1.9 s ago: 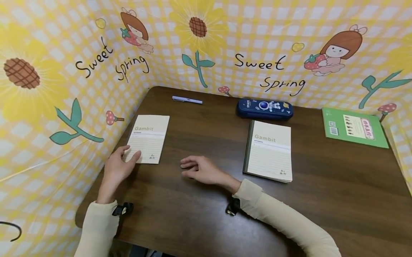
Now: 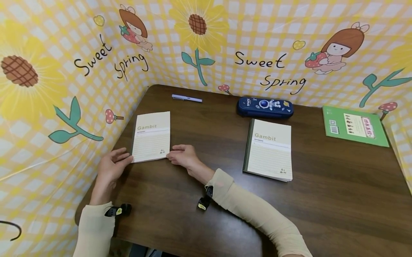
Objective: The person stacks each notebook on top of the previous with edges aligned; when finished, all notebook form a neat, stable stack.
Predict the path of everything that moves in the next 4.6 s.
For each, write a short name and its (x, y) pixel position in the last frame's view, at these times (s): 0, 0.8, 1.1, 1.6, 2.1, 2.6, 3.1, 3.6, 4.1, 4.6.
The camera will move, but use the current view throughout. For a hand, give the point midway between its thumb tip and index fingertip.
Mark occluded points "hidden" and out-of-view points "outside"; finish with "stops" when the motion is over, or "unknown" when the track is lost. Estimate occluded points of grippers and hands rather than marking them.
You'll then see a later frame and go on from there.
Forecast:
cream Gambit notebook: (152, 136) (156, 138) (163, 138) (180, 133) (204, 132) (228, 133) (251, 137) (268, 141) (275, 144) (273, 147)
left hand: (125, 151) (132, 155) (139, 155) (155, 151) (177, 150) (200, 150) (221, 152) (236, 153) (243, 156) (243, 159)
right hand: (163, 151) (170, 151) (176, 151) (193, 149) (217, 150) (240, 154) (262, 160) (279, 163) (286, 168) (285, 171)

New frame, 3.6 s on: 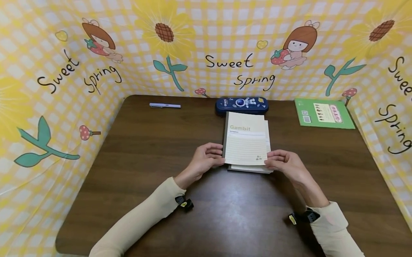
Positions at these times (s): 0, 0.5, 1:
left hand: (217, 153) (224, 156) (224, 158)
right hand: (258, 158) (265, 161) (265, 165)

